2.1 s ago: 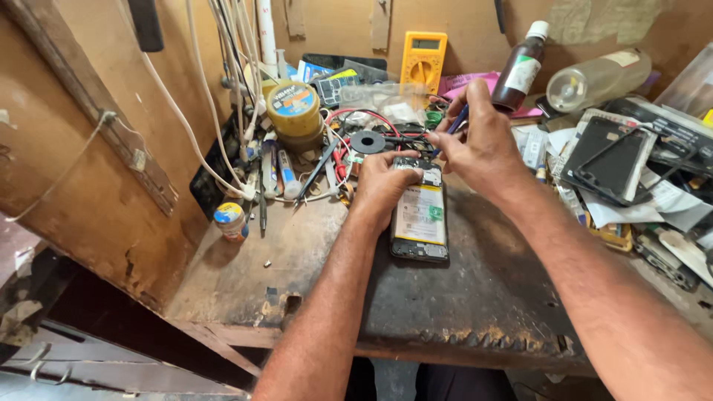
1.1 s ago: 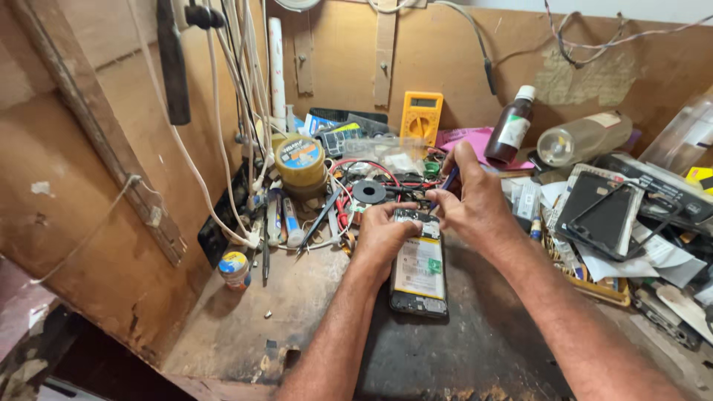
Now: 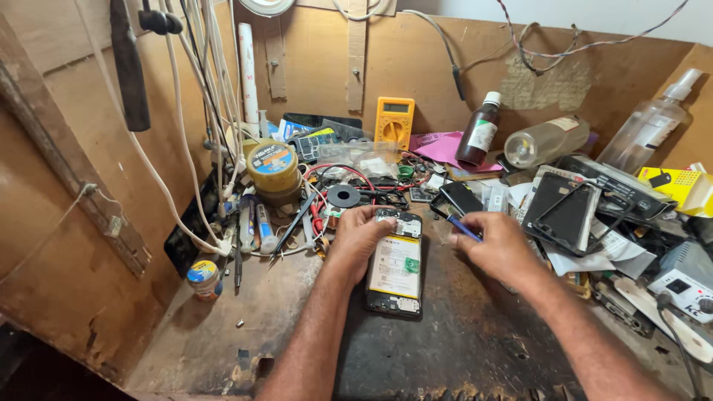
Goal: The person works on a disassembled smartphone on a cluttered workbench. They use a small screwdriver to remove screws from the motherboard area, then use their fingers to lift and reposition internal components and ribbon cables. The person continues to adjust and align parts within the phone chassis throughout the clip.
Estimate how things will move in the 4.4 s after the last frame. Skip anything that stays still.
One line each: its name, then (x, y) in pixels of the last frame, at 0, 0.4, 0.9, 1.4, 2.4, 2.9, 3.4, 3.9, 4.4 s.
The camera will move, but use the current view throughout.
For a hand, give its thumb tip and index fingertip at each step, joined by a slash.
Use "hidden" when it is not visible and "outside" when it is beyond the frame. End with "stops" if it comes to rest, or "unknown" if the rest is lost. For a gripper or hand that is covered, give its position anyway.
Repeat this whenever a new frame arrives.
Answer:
small blue screwdriver: (461, 227) (452, 231) (447, 226) (433, 195) (412, 218) stops
right hand: (454, 237)/(458, 229) (440, 244)/(449, 235) (441, 234)/(453, 235) (419, 205)/(420, 207) (398, 229)/(403, 223) (404, 226)/(403, 224) (398, 228)/(404, 224) stops

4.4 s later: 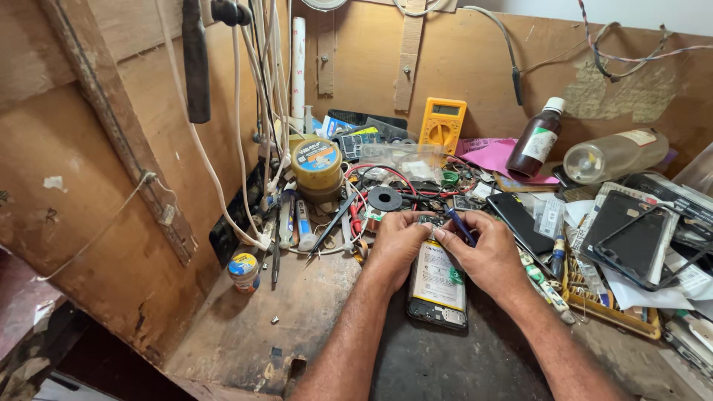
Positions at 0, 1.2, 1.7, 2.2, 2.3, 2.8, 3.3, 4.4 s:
small blue screwdriver: (459, 225) (504, 195) (482, 207) (470, 210) (470, 211) (467, 211) (472, 211) (474, 212)
left hand: (431, 226)/(439, 220) (428, 223)/(434, 216) (427, 226)/(428, 210) (429, 225)/(430, 211) stops
right hand: (437, 234)/(449, 235) (483, 199)/(477, 189) (469, 210)/(489, 189) (462, 215)/(483, 184) (461, 214)/(482, 184) (456, 213)/(476, 186) (460, 213)/(482, 186) (462, 213)/(484, 188)

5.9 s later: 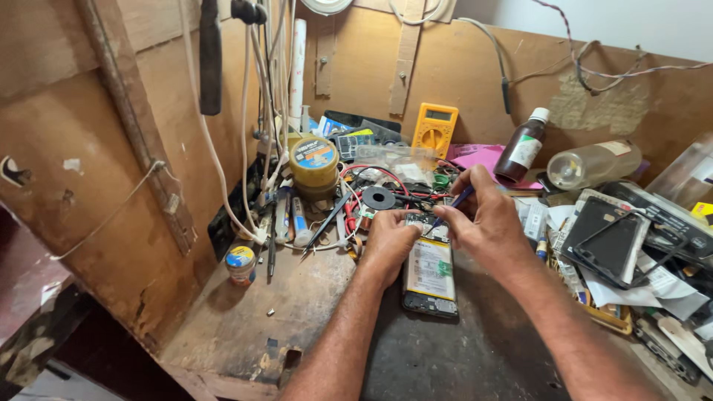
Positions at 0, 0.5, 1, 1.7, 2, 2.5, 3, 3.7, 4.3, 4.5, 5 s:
small blue screwdriver: (458, 200) (454, 201) (460, 200) (458, 202) (456, 198) (454, 201) (458, 202) (564, 233) (509, 247) (501, 249) (509, 245)
opened smartphone with exposed battery: (430, 268) (430, 268) (431, 268) (433, 269) (434, 269) (436, 271) (436, 274) (441, 270) (461, 276) stops
left hand: (423, 228)/(429, 218) (420, 229)/(429, 220) (422, 230)/(428, 219) (422, 227)/(429, 219) (412, 213)/(427, 220) (414, 218)/(427, 220) (421, 230)/(429, 221) (419, 231)/(409, 210) (405, 232)/(400, 220) (400, 228)/(401, 218) (407, 217)/(420, 207)
right hand: (439, 211)/(456, 194) (435, 213)/(451, 194) (435, 210)/(459, 191) (436, 209)/(460, 191) (433, 209)/(455, 193) (434, 211)/(451, 193) (433, 209)/(459, 194) (548, 217)/(573, 204) (496, 255)/(511, 257) (490, 257)/(506, 253) (497, 243)/(511, 244)

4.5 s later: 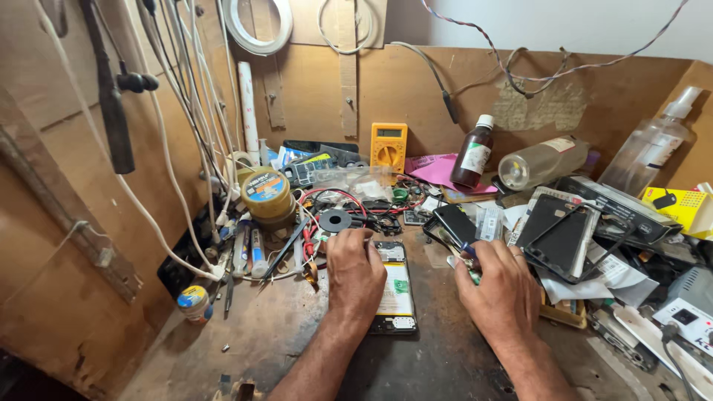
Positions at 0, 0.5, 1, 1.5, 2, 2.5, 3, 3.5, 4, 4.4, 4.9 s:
small blue screwdriver: (469, 253) (475, 248) (482, 246) (554, 255) (539, 253) (523, 251) (503, 253) (496, 251) stops
white and green handled tool: (455, 263) (455, 263) (455, 263) (455, 263) (477, 283) (439, 261) (421, 269) stops
clear plastic bag: (354, 183) (352, 184) (350, 176) (373, 173) stops
left hand: (370, 244)/(370, 235) (380, 232)/(392, 220) (363, 211)/(372, 203) (449, 258)/(464, 251) (450, 246)/(441, 252) (425, 221)/(416, 221) (450, 214)/(419, 205) (454, 224)/(417, 206) (419, 211)/(411, 202) (448, 221)/(426, 210) (448, 195)/(419, 195)
right hand: (460, 262)/(474, 256) (463, 248)/(477, 248) (472, 243)/(485, 242) (538, 233)/(548, 240) (525, 232)/(539, 236) (515, 234)/(526, 235) (490, 236)/(504, 237) (485, 239)/(497, 240) (481, 250)/(490, 244) stops

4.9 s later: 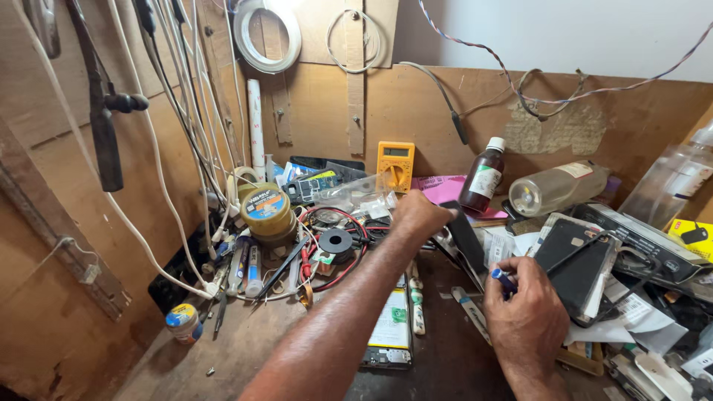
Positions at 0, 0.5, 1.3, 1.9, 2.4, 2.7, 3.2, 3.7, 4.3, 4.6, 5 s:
small blue screwdriver: (502, 280) (506, 280) (576, 295) (574, 294) (568, 291) (567, 292) (570, 293) (562, 289) (548, 285) (543, 281) (549, 282)
black phone: (465, 237) (358, 184) (362, 201) stops
flat white cutter with yellow band: (471, 313) (471, 313) (471, 313) (471, 313) (488, 333) (483, 329) (481, 331) (482, 329) (463, 282) (339, 244) (320, 254)
left hand: (459, 214)/(430, 213) (349, 181)/(338, 185) (446, 290)/(483, 281) (444, 311)/(478, 295) (430, 304)/(456, 304) (443, 304)/(458, 300) (467, 304)/(474, 298) (458, 325)/(461, 299) (437, 267)/(440, 261) (322, 255)/(319, 247) (298, 265)/(294, 254)
right hand: (494, 272)/(505, 267) (496, 266)/(507, 265) (577, 263)/(574, 264) (576, 263)/(574, 262) (569, 260)/(566, 260) (568, 260)/(565, 260) (570, 261)/(568, 260) (561, 258)/(562, 259) (544, 255)/(548, 261) (539, 253)/(545, 260) (547, 256)/(545, 260)

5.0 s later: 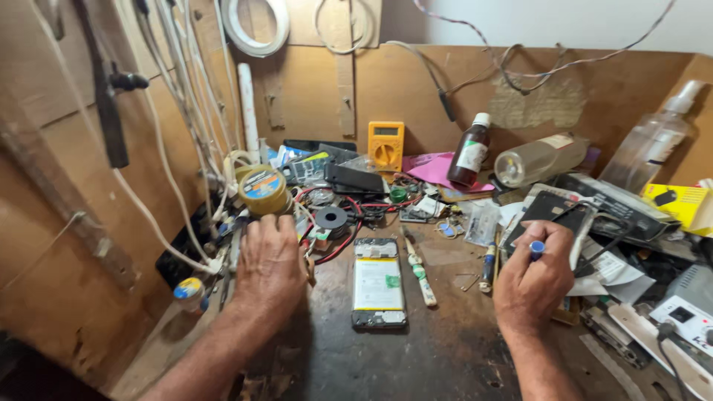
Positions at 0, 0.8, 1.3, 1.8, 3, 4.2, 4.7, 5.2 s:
small blue screwdriver: (536, 250) (535, 256) (533, 255) (534, 255) (544, 258) (555, 258) stops
flat white cutter with yellow band: (318, 232) (282, 254) stops
small clear plastic packet: (482, 224) (482, 224) (482, 224) (482, 224) (498, 228) (496, 240) stops
left hand: (296, 245)/(291, 235) (439, 243)/(453, 231) (419, 244)/(441, 228) (439, 223)/(449, 203) (473, 238)/(488, 188) (442, 239)/(446, 237) (438, 245)/(447, 240) (439, 243)/(451, 237)
right hand: (534, 225)/(532, 229) (532, 229)/(532, 232) (531, 228)/(531, 232) (531, 227)/(532, 234) (540, 228)/(542, 231) (555, 225)/(551, 232) stops

